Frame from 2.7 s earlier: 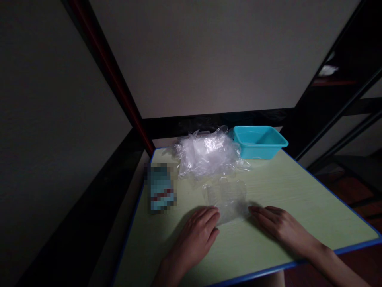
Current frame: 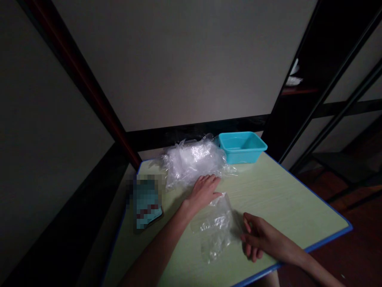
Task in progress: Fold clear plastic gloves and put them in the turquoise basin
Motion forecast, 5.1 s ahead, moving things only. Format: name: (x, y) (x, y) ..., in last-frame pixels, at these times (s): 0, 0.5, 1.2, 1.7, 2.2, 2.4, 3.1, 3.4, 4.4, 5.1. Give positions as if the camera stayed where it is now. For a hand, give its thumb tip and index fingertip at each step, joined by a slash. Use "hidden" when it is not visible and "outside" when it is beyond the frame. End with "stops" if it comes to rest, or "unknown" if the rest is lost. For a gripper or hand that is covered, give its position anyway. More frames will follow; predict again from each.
left hand: (220, 194)/(221, 186) (189, 206)/(196, 200) (196, 211)/(203, 205) (196, 210)/(202, 204) (231, 229)/(220, 196) (231, 236)/(217, 199) (225, 241)/(213, 203) (225, 244)/(214, 203) (226, 274)/(220, 228) (224, 270)/(222, 231)
right hand: (238, 235)/(249, 232) (235, 238)/(219, 198) unknown

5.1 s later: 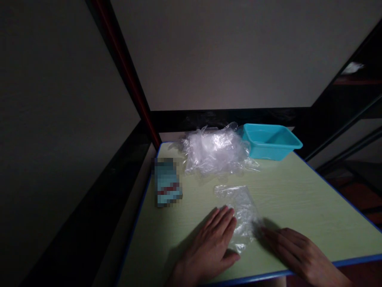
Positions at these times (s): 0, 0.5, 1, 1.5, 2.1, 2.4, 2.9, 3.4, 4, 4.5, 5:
clear plastic glove: (241, 215) (240, 214) (240, 214) (239, 214) (236, 210) (235, 205) (233, 197) (234, 197) (233, 197) (231, 197) (238, 197)
left hand: (240, 257)/(240, 221) (241, 257)/(239, 221) (239, 257)/(240, 222) (232, 251)/(237, 215) (220, 225)/(225, 206) (219, 216)/(225, 202) (212, 193)/(219, 189) (216, 197)/(215, 185) (213, 201)/(216, 186) (215, 193)/(215, 186) (249, 203)/(243, 183)
right hand: (281, 253)/(263, 242) (281, 253)/(261, 238) (277, 238)/(268, 236) (267, 223)/(252, 215) (266, 219)/(254, 216) (264, 216)/(254, 214) (252, 195)/(254, 183) (252, 194)/(255, 183) (244, 201)/(244, 184) (236, 210)/(241, 185) (247, 203)/(246, 184)

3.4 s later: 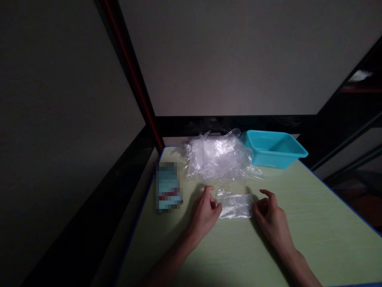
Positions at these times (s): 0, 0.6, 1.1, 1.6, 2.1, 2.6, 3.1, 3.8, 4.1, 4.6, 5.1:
clear plastic glove: (236, 205) (235, 205) (233, 205) (240, 206) (240, 205) (236, 206) (238, 206) (241, 211) (238, 215) (237, 209) (236, 207)
left hand: (217, 204)/(216, 192) (214, 208)/(217, 193) (216, 200)/(216, 193) (251, 213)/(244, 191) (261, 225)/(242, 194) (246, 226)/(231, 195) (242, 226)/(235, 194) (229, 217)/(231, 191) (222, 212)/(227, 189) (245, 250)/(256, 223) (252, 261)/(256, 227)
right hand: (255, 203)/(258, 192) (246, 210)/(246, 192) (237, 219)/(243, 193) (249, 213)/(248, 193) (246, 215)/(242, 195) (245, 213)/(244, 193) (248, 213)/(246, 193) (256, 226)/(254, 204) (260, 244)/(257, 219) (263, 258)/(254, 243) (259, 254)/(252, 236)

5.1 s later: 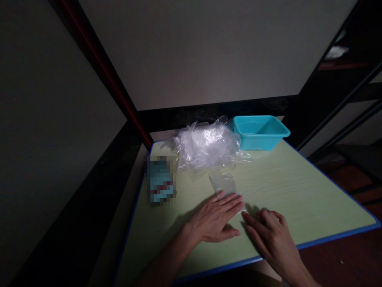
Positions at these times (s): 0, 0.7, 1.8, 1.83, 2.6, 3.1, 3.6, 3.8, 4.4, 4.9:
clear plastic glove: (226, 191) (226, 191) (229, 199) (229, 199) (230, 196) (229, 193) (228, 198) stops
left hand: (242, 235)/(245, 206) (244, 242)/(245, 204) (247, 255)/(245, 222) (247, 256)/(245, 222) (240, 238)/(245, 229) (242, 236)/(245, 227) (243, 237)/(245, 222) (242, 237)/(245, 221) stops
right hand: (249, 228)/(242, 214) (249, 228)/(244, 213) (258, 226)/(246, 207) (255, 225)/(243, 206) (232, 242)/(218, 214) (231, 235)/(215, 207) (231, 213)/(216, 192) (229, 205)/(215, 185) (225, 190)/(216, 172) (236, 218)/(219, 193)

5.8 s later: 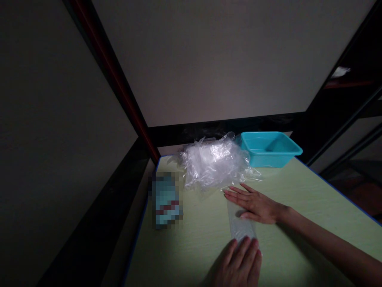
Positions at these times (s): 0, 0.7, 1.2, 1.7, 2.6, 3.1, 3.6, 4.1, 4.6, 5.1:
clear plastic glove: (241, 222) (242, 220) (241, 221) (243, 223) (243, 225) (245, 224) (245, 231) (249, 237) (248, 231) (245, 232)
left hand: (256, 269)/(260, 253) (258, 277)/(260, 250) outside/(264, 254) (255, 286)/(258, 249) (233, 257)/(244, 249) (233, 256)/(244, 248) (235, 263)/(248, 262) (236, 265)/(249, 255) (234, 245)/(237, 230) (232, 239)/(230, 215)
right hand: (240, 218)/(226, 196) (256, 231)/(240, 209) (264, 252)/(248, 232) (267, 254)/(254, 238) (264, 255)/(262, 261) (263, 252)/(260, 256) (263, 271)/(252, 256) (266, 269)/(252, 262) (258, 249)/(256, 255) (257, 237)/(255, 218)

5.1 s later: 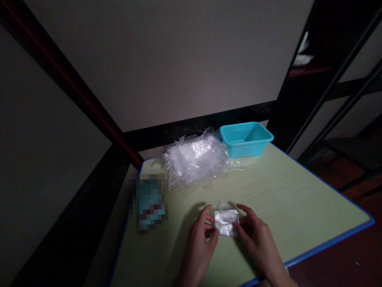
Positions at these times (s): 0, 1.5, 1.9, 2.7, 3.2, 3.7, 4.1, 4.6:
clear plastic glove: (226, 221) (228, 218) (230, 219) (233, 219) (233, 217) (227, 218) (228, 220) (229, 221)
left hand: (214, 230)/(212, 207) (215, 226)/(209, 197) (215, 226)/(208, 195) (238, 243)/(238, 210) (241, 249)/(241, 213) unknown
right hand: (237, 223)/(235, 207) (223, 237)/(229, 207) (239, 239)/(238, 215) (248, 240)/(243, 213) (247, 238)/(244, 214) (223, 236)/(223, 209) (222, 247)/(223, 212) (227, 247)/(230, 213)

